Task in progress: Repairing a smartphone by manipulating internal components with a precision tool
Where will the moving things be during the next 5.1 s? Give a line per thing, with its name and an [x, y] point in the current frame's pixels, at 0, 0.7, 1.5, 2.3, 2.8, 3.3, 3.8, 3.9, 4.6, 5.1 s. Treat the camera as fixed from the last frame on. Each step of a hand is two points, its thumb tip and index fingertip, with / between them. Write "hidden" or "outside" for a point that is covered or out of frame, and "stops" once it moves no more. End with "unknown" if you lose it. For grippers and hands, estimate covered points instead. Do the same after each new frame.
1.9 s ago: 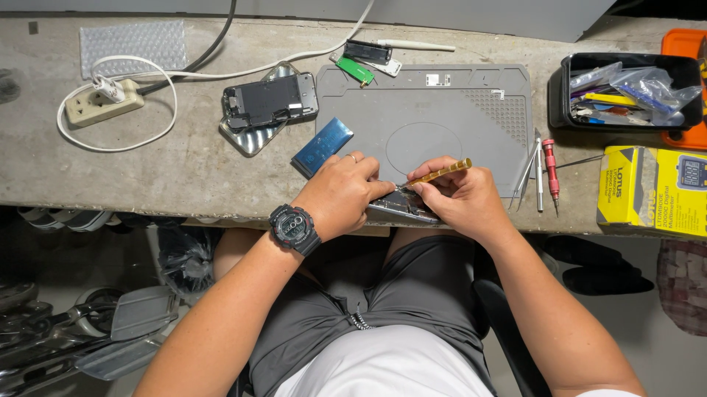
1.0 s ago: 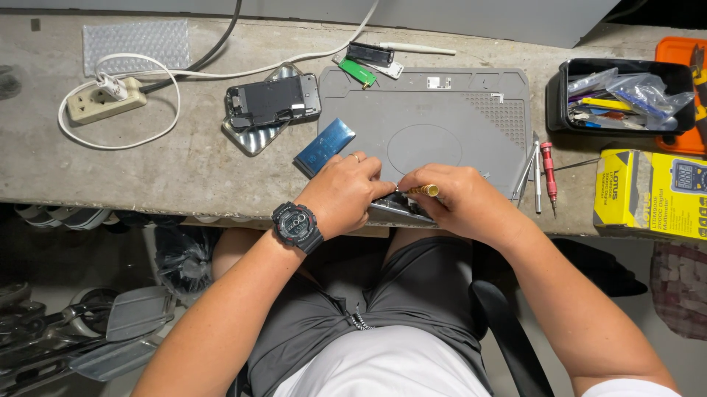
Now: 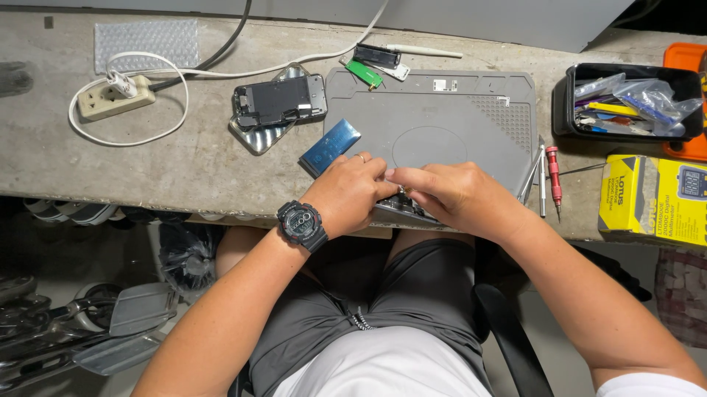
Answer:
gold precision screwdriver: [395, 181] [419, 195] [426, 195] [431, 191] [431, 191] [446, 189] [522, 182] [524, 187] [480, 158] [416, 120]
left hand: [370, 200]/[385, 196] [375, 202]/[392, 192] stops
right hand: [417, 190]/[396, 175] [431, 202]/[419, 190] [436, 204]/[429, 188] [438, 196]/[436, 178] [441, 194]/[439, 176] [456, 188]/[460, 169] [536, 194]/[542, 211] [536, 201]/[536, 219] [496, 168]/[494, 170] [439, 133]/[435, 138]

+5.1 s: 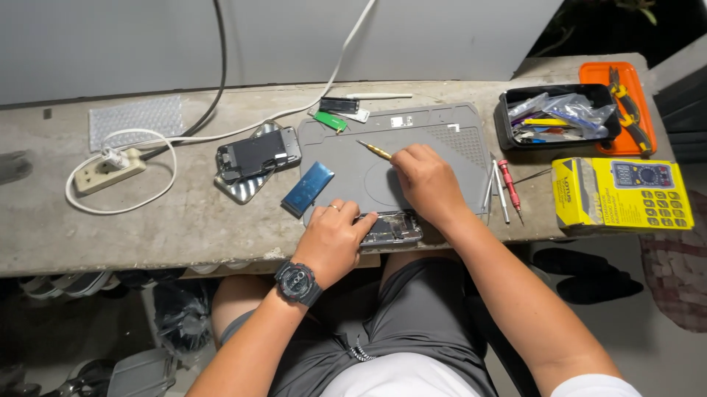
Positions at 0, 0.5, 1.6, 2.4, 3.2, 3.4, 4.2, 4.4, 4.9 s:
metal tweezers: hidden [486, 179] [407, 192] [398, 207] [397, 208] [398, 208] [409, 199] stops
right hand: [401, 163]/[398, 168] [484, 198]/[493, 181] [397, 203]/[402, 188] [391, 213]/[397, 205] [389, 213]/[395, 206] [392, 212]/[395, 205] [396, 209]/[401, 198] [399, 205]/[404, 193] [396, 205]/[403, 193]

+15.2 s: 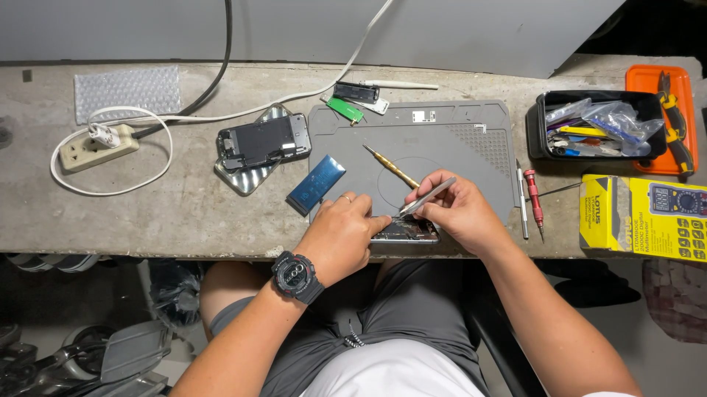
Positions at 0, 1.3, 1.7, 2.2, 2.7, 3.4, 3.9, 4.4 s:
metal tweezers: [428, 196] [425, 197] [429, 189] [431, 186] [427, 177] [432, 199] [426, 201] [415, 199]
right hand: [412, 211]/[417, 193] [411, 210]/[414, 192] [416, 202]/[420, 183] [424, 194]/[424, 181] [421, 186]/[416, 171] [416, 204]/[417, 195] [411, 212]/[413, 202] [408, 213]/[406, 204]

